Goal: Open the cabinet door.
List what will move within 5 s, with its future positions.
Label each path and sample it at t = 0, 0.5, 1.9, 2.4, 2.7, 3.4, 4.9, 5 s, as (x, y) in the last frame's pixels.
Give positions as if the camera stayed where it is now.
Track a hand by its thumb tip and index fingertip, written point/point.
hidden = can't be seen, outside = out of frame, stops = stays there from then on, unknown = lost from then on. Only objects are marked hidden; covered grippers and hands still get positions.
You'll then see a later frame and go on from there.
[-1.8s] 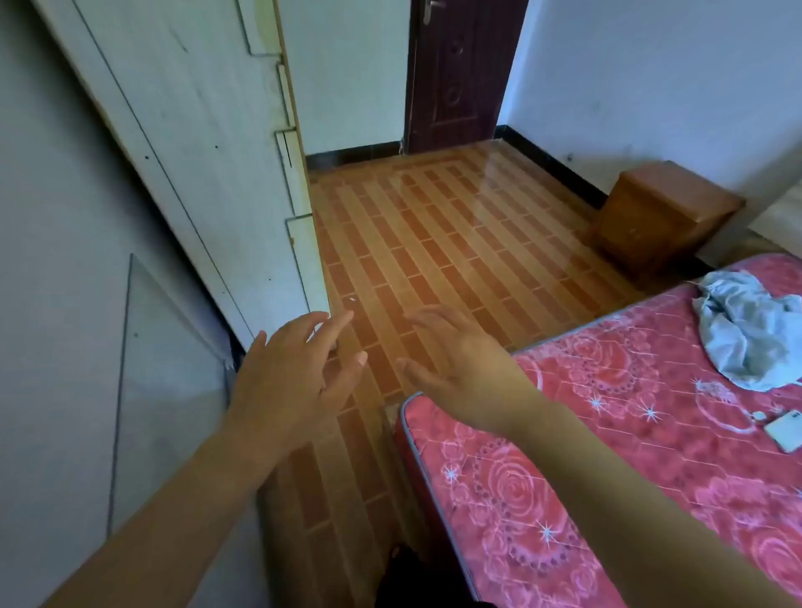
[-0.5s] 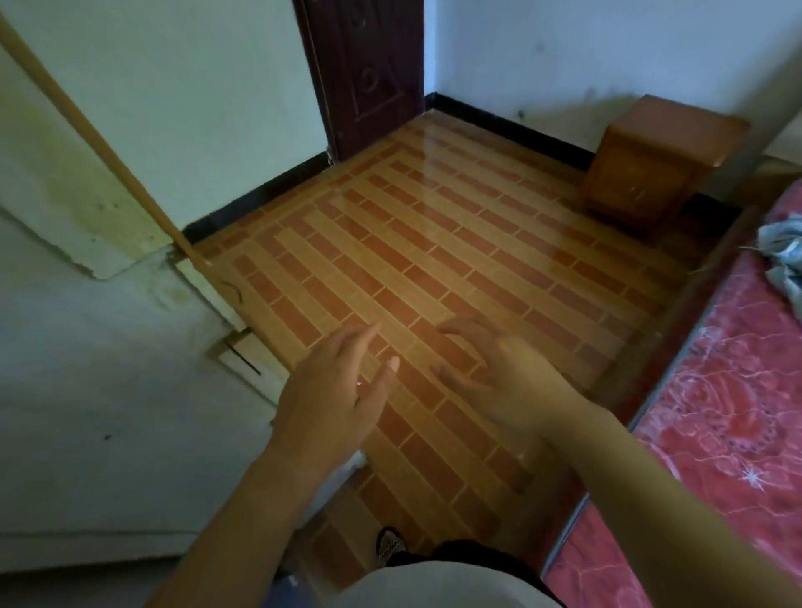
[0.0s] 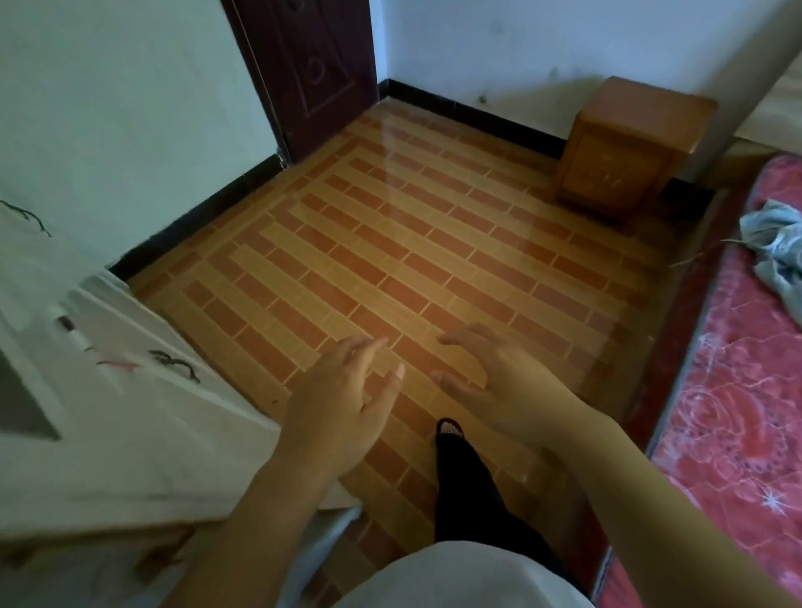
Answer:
left hand: (403, 365)/(393, 332) (385, 177)/(370, 177) (34, 6)/(25, 22) outside outside outside outside outside
right hand: (431, 373)/(433, 335) (408, 171)/(404, 159) (62, 9)/(47, 6) outside outside outside outside outside

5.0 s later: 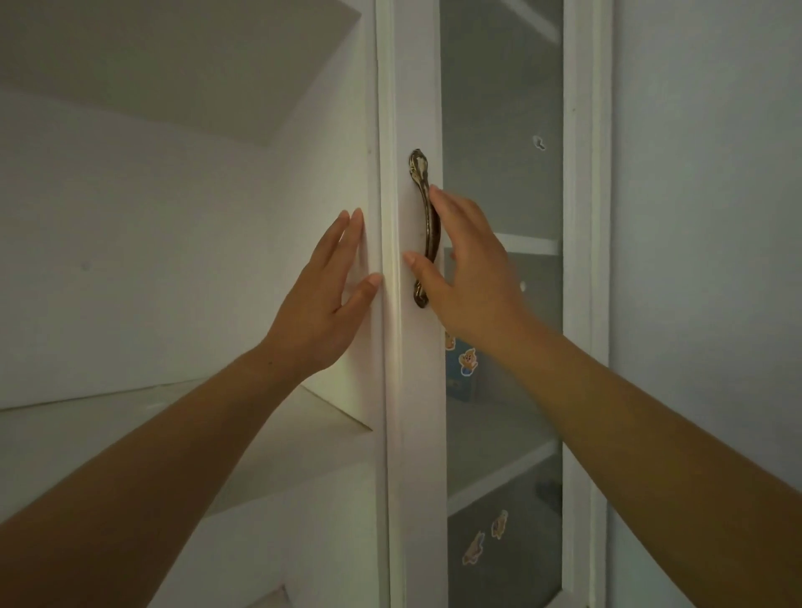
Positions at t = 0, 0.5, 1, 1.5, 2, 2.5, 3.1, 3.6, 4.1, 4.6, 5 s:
white cabinet door with glass pane: (495, 238) (464, 238) (437, 233) (422, 233) (427, 240) (441, 225) (474, 220) (529, 223) (676, 202) outside outside
left hand: (379, 270)/(357, 207) (377, 272)/(358, 211) (377, 274)/(357, 215) (376, 275)/(357, 217) (377, 275)/(360, 216) (375, 278)/(359, 215) (373, 277)/(359, 214) (384, 268)/(365, 205) (534, 244)/(508, 177) outside outside
right hand: (405, 248)/(431, 182) (414, 244)/(434, 178) (412, 233)/(431, 179) (413, 232)/(433, 183) (424, 230)/(447, 177) (425, 229)/(447, 179) (477, 223)/(497, 165) (501, 218)/(522, 161) (645, 208)/(677, 133) outside outside

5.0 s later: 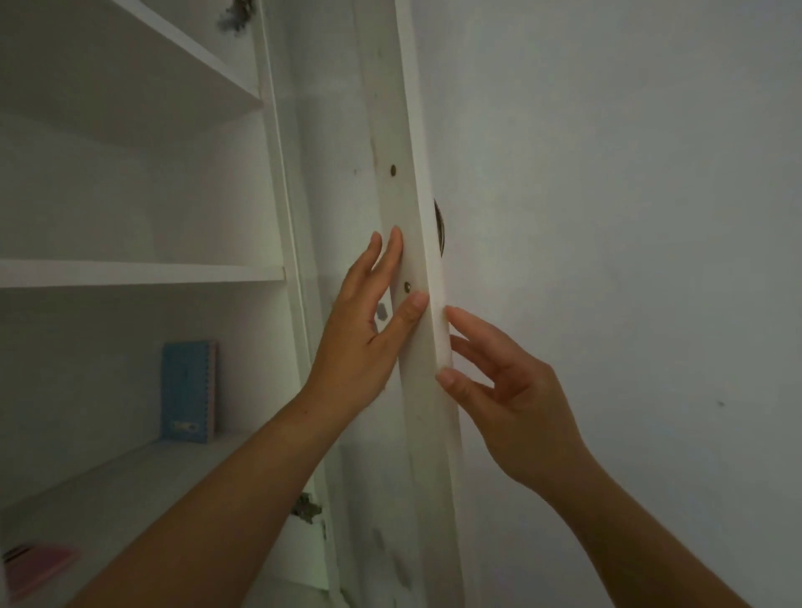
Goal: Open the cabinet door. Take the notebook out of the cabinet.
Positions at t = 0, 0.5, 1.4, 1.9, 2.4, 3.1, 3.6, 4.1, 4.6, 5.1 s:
white cabinet door with glass pane: (363, 251) (418, 258) (428, 270) stops
left hand: (427, 292)/(400, 225) (491, 339)/(473, 280) (497, 346)/(483, 301) (499, 363)/(489, 316) (344, 416)/(340, 379) (210, 447)/(201, 407) (188, 389)/(168, 367) (160, 412)/(144, 390) (176, 456)/(156, 450) (165, 451)/(143, 448)
right hand: (440, 373)/(438, 309) (498, 397)/(528, 333) (509, 396)/(535, 329) (516, 380)/(530, 327) (379, 409)/(380, 365) (228, 441)/(238, 398) (212, 395)/(220, 361) (189, 368)/(197, 333) (202, 374)/(196, 341) (207, 372)/(200, 339)

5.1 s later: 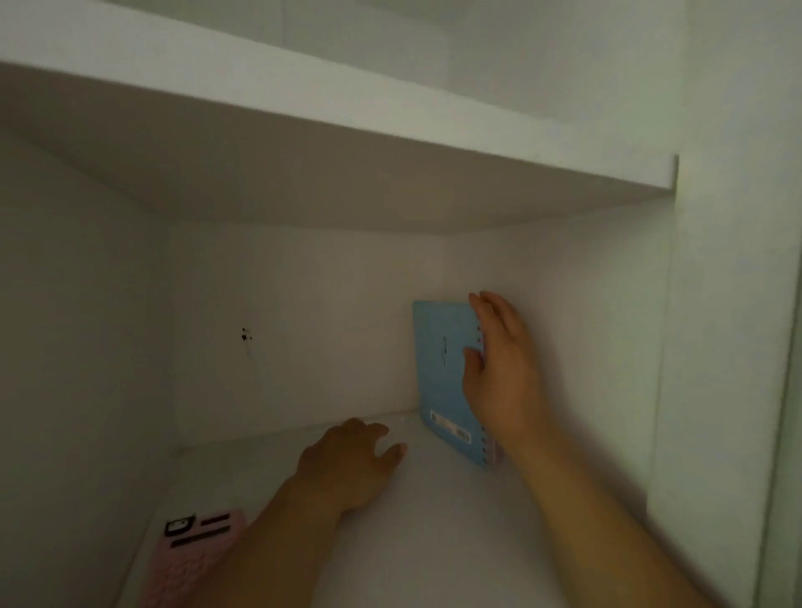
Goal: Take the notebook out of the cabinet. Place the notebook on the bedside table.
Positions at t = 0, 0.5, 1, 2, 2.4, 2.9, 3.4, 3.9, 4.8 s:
blue spiral notebook: (451, 379) (454, 377) (477, 389) (592, 527) hidden hidden hidden hidden hidden
left hand: (404, 443)/(388, 421) (407, 460)/(389, 437) (406, 460)/(388, 439) (408, 589)/(410, 507) unknown
right hand: (475, 348)/(474, 294) (478, 339)/(485, 292) (495, 360)/(526, 299) (636, 525)/(756, 360) unknown

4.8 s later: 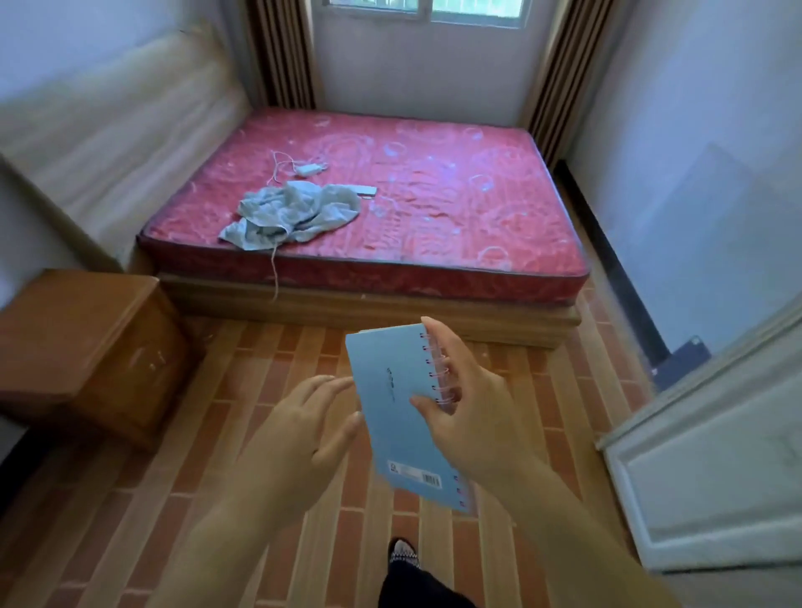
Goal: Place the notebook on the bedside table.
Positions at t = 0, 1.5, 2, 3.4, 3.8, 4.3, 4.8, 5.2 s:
blue spiral notebook: (406, 414) (109, 173) (86, 158) (83, 289) (79, 290) (78, 293) (61, 278) (48, 288)
left hand: (362, 410)/(358, 368) (63, 155)/(51, 149) (38, 141)/(24, 142) (64, 280)/(50, 279) (81, 286)/(62, 284) (84, 285)/(64, 284) (49, 272)/(29, 266) (28, 276)/(1, 277)
right hand: (407, 395)/(424, 315) (99, 150)/(72, 107) (73, 136)/(44, 102) (64, 266)/(54, 254) (83, 268)/(75, 262) (87, 276)/(84, 271) (67, 258)/(53, 251) (62, 274)/(44, 272)

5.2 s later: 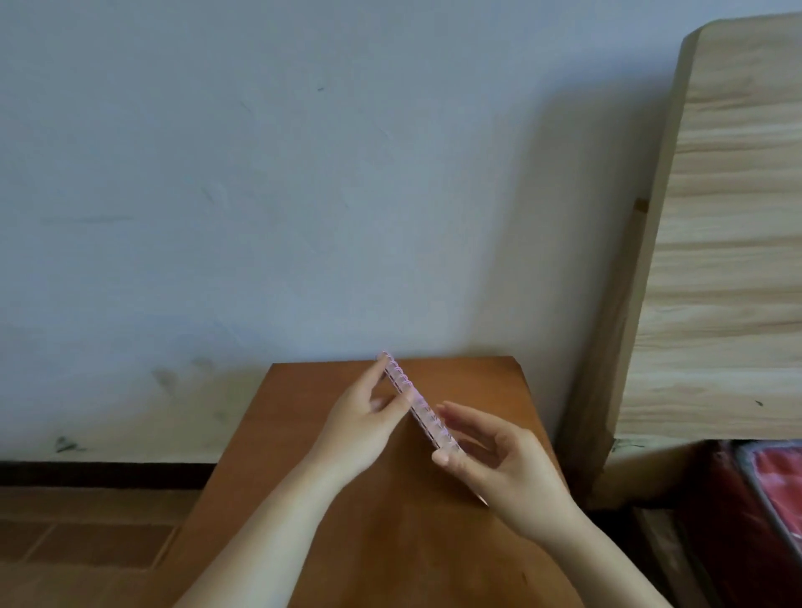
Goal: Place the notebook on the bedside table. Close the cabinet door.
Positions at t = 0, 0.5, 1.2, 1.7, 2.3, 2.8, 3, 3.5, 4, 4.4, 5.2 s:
blue spiral notebook: (429, 424) (442, 461) (471, 446) (483, 415) (485, 391) (487, 386) (487, 386) (487, 386) (487, 386) (487, 386) hidden
left hand: (413, 387)/(395, 348) (427, 469)/(425, 418) (463, 508)/(457, 446) (478, 462)/(475, 418) (476, 432)/(475, 395) (470, 434)/(468, 396) (457, 408)/(458, 371) outside unknown
right hand: (430, 460)/(436, 407) (445, 469)/(456, 420) (484, 495)/(487, 434) (495, 461)/(500, 415) (495, 429)/(500, 390) (490, 424)/(497, 392) (480, 397)/(487, 369) outside unknown

